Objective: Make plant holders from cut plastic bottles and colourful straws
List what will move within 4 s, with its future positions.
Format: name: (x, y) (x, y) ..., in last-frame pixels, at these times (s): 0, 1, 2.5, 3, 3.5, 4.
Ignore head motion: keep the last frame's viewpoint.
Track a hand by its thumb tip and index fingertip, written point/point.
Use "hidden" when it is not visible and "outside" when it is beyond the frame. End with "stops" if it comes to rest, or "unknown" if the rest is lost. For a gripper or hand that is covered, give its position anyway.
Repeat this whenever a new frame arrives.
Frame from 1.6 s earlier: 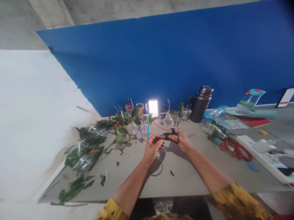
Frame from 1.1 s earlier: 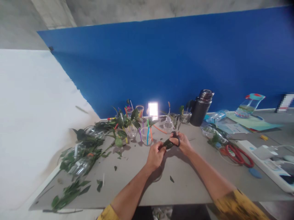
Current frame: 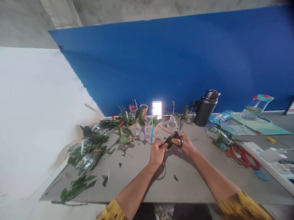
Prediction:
black-handled scissors: (178, 136) (178, 136) (175, 138) (171, 135) (166, 139) (167, 138)
dark green leaf: (169, 142) (171, 141) (170, 146) (171, 151) stops
left hand: (168, 144)/(168, 149) (172, 148)/(170, 151) (167, 145)/(168, 149) (165, 140)/(165, 141) (169, 142)/(170, 147) unknown
right hand: (172, 139)/(173, 139) (171, 139)/(173, 139) (170, 142)/(171, 140) (170, 140)/(172, 136) (170, 144)/(171, 142) (169, 145)/(166, 140)

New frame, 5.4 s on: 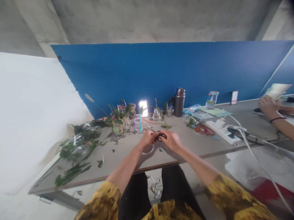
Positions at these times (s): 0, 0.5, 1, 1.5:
black-handled scissors: (157, 133) (171, 133) (174, 136) (174, 136)
left hand: (161, 132)/(157, 141) (137, 131)/(133, 128) (140, 132)/(138, 124) (141, 131)/(139, 125)
right hand: (160, 137)/(159, 135) (171, 131)/(169, 132) (140, 129)/(140, 126) (139, 130)/(141, 128)

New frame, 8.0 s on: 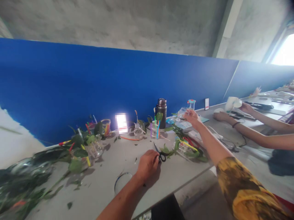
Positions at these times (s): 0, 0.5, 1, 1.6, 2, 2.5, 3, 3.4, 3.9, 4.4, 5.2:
clear cut bottle top: (183, 114) (173, 134) (161, 148) (136, 172) (135, 175) (134, 173) (136, 170) (131, 169) (124, 167) (126, 169) (125, 165)
left hand: (156, 158)/(160, 158) (169, 144)/(169, 149) outside (140, 188)/(140, 193) (137, 185)/(139, 193) (149, 205)/(151, 213) (126, 184)/(128, 186) (116, 175)/(115, 171) (110, 168)/(111, 168) (118, 172)/(120, 172) (116, 170)/(117, 171)
right hand: (181, 115)/(185, 111) (174, 141)/(174, 128) (170, 141)/(164, 137) (145, 179)/(152, 162) (138, 186)/(149, 167) (146, 172)/(147, 159) (148, 168)/(143, 167) (145, 167)/(140, 167) (140, 166)/(142, 163) (137, 171)/(138, 176) (135, 169)/(135, 170)

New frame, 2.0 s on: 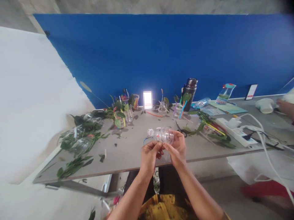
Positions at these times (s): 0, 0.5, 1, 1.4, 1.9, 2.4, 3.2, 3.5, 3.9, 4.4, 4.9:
clear cut bottle top: (161, 135) (160, 135) (162, 133) (158, 132) (153, 128) (155, 129) (154, 127) (154, 126) (152, 127) (148, 126) (147, 125)
left hand: (163, 142)/(163, 148) (171, 157)/(172, 163) (154, 140)/(155, 142) (147, 131)/(146, 129) (143, 126)/(144, 126) (149, 129)/(150, 130) (148, 128)/(149, 129) (146, 127)/(146, 128) (143, 127)/(142, 129) (139, 125)/(138, 128) (138, 125)/(137, 127)
right hand: (164, 143)/(172, 134) (170, 136)/(171, 129) (173, 134)/(167, 133) (168, 134)/(163, 134) (165, 132)/(166, 131) (162, 134)/(163, 138) (161, 133)/(161, 133) (156, 144)/(157, 145) (155, 141)/(157, 144) (156, 146)/(154, 147) (166, 153)/(160, 155)

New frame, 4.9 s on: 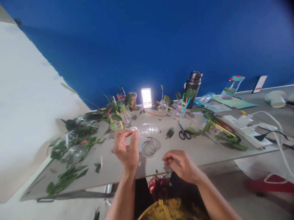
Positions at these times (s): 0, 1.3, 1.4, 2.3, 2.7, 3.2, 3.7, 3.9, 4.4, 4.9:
clear cut bottle top: (146, 130) (139, 134) stops
thin white tape roll: (149, 149) (164, 140) (163, 141) (164, 136) (160, 141) (165, 140) (154, 151) (158, 149) (169, 143) (168, 144)
left hand: (135, 132)/(134, 134) (139, 131)/(139, 124) (140, 131)/(138, 123) (156, 141)/(158, 143) (156, 142)/(158, 149) (165, 158)/(169, 162) (153, 141)/(156, 144) (155, 140)/(158, 148) (162, 149)/(163, 145) (167, 149)/(161, 158)
right hand: (169, 161)/(162, 163) (169, 142)/(169, 144) (171, 141)/(170, 143) (162, 147)/(161, 150) (163, 147)/(162, 150) (169, 144)/(169, 148) (167, 156)/(163, 151) (158, 167)/(158, 161) (178, 139)/(179, 147) (171, 146)/(167, 146)

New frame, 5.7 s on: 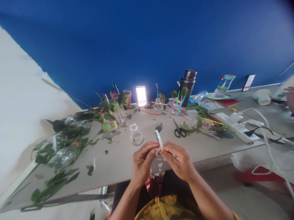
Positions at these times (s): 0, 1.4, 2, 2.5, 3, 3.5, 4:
black-handled scissors: (179, 130) (179, 130) (179, 130) (179, 130) (178, 129) (181, 136) (188, 148)
thin white tape roll: (159, 141) (161, 142) (162, 149) (159, 147) (155, 140) (156, 139) (159, 142)
left hand: (156, 149)/(159, 147) (153, 148)/(156, 147) (151, 147)/(153, 152) (157, 149)/(156, 151) (157, 147)/(154, 149) (160, 146)/(157, 146) (159, 147)/(158, 141)
right hand: (160, 152)/(157, 158) (159, 153)/(158, 160) (160, 154)/(166, 167) (156, 155)/(159, 163) (177, 134)/(176, 133) (179, 141)/(185, 142) (195, 153)/(192, 151)

